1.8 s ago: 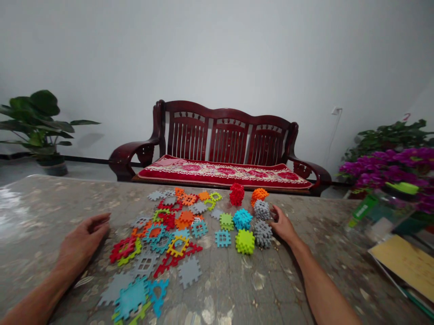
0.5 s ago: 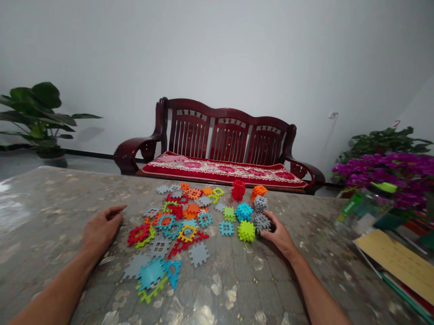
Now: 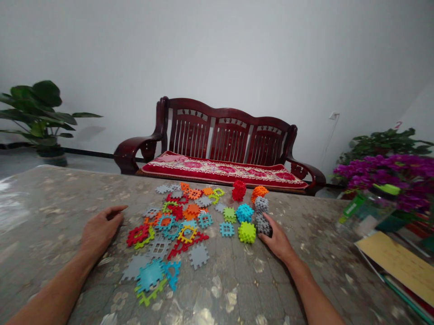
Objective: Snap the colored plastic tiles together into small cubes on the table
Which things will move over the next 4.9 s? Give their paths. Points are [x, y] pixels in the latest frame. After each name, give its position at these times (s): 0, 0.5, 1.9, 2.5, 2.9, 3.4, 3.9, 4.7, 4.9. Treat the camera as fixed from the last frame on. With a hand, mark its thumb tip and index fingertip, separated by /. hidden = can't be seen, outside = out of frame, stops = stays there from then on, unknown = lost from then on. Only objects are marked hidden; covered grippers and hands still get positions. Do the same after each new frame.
stack of blue tiles: [245, 214] [245, 214] [245, 214] [245, 214] [245, 214] [242, 212] [241, 209] [239, 204] [239, 204]
right hand: [261, 233]/[262, 214] [263, 227]/[267, 209] [255, 217]/[251, 209] [252, 228]/[253, 212] [253, 215]/[250, 205] [247, 214]/[244, 206] unknown

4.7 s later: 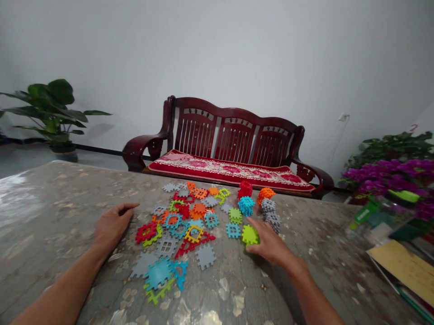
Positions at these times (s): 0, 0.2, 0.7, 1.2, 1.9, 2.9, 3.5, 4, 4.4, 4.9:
stack of lime green tiles: [251, 236] [249, 234] [253, 236] [252, 235] [252, 227] stops
right hand: [250, 249]/[247, 218] [249, 241]/[246, 222] [258, 242]/[252, 222] [252, 248]/[247, 222] [251, 233]/[250, 215] [223, 217]/[221, 205] [238, 220]/[230, 207] [225, 225]/[218, 212] [216, 232]/[209, 218] [212, 235]/[203, 230]

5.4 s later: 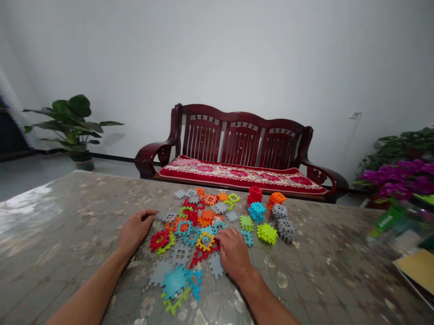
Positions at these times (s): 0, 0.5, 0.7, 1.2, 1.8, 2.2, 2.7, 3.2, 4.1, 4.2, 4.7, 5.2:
solid gray tile: [220, 208] [220, 208] [218, 208] [219, 207] [221, 208] [219, 207] [219, 206] [259, 201] [285, 207] [281, 207] stops
left hand: [152, 215]/[156, 213] [153, 216]/[157, 214] [153, 217]/[157, 214] [152, 217]/[157, 214] [152, 217]/[157, 214] [152, 217]/[157, 214] [152, 217]/[157, 214] [153, 216]/[156, 214] [153, 215]/[157, 214] [153, 216]/[156, 214] [155, 217]/[159, 215] [162, 220]/[167, 219]
right hand: [224, 243]/[214, 240] [226, 221]/[220, 212] [219, 212]/[221, 200] [221, 212]/[222, 201] [224, 214]/[226, 202] [218, 211]/[222, 196] [222, 211]/[221, 198] [260, 206]/[265, 192] [285, 207]/[291, 200] [285, 208]/[286, 200] [228, 242]/[223, 222] [229, 241]/[222, 228]

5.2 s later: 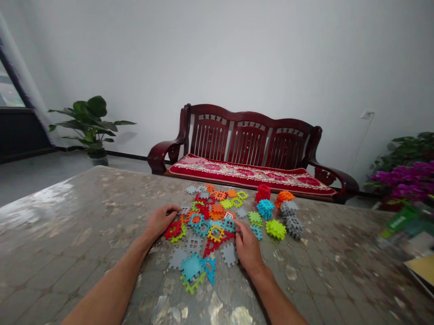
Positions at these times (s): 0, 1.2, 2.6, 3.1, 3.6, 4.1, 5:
blue window tile: [256, 232] hidden [237, 234] [242, 236] stops
right hand: [239, 234]/[232, 222] [240, 235]/[231, 224] [240, 225]/[235, 214] [281, 235]/[279, 212] [280, 233]/[276, 215] [280, 232]/[277, 211] [242, 219]/[236, 213]

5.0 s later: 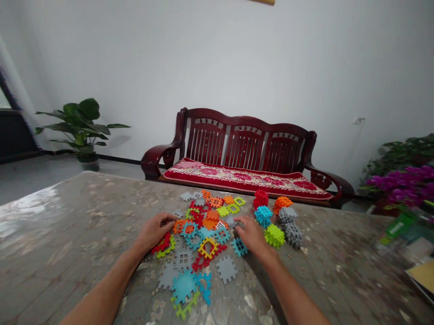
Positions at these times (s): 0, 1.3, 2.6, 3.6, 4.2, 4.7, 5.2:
solid lime green tile: [223, 211] [223, 211] [223, 210] [228, 210] [227, 211] [226, 210] [254, 215]
lime green frame tile: [233, 209] [233, 207] hidden hidden [221, 218] stops
right hand: [239, 227]/[233, 221] [238, 212]/[239, 203] [224, 215]/[229, 198] [230, 216]/[234, 204] [233, 215]/[232, 205] [230, 214]/[232, 205] [254, 219]/[260, 205]

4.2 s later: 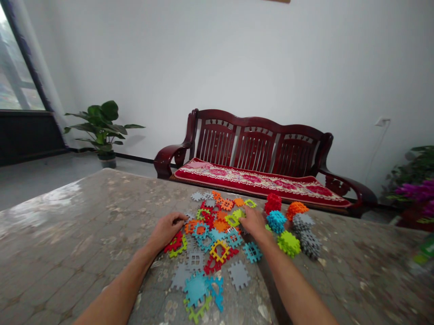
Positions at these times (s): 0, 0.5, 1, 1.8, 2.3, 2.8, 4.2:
solid lime green tile: [238, 214] [237, 212] [266, 219] [290, 237] [290, 237] [293, 238] [293, 240]
left hand: [183, 222]/[187, 221] [182, 222]/[187, 221] [184, 222]/[187, 221] [184, 222]/[185, 220] [185, 222]/[186, 220] [185, 222]/[186, 221] [193, 229]/[192, 228]
right hand: [244, 218]/[242, 208] [240, 217]/[243, 208] [266, 224]/[273, 209] [289, 245]/[297, 225] [290, 243]/[300, 226] [289, 237]/[296, 226] [258, 247]/[250, 244]

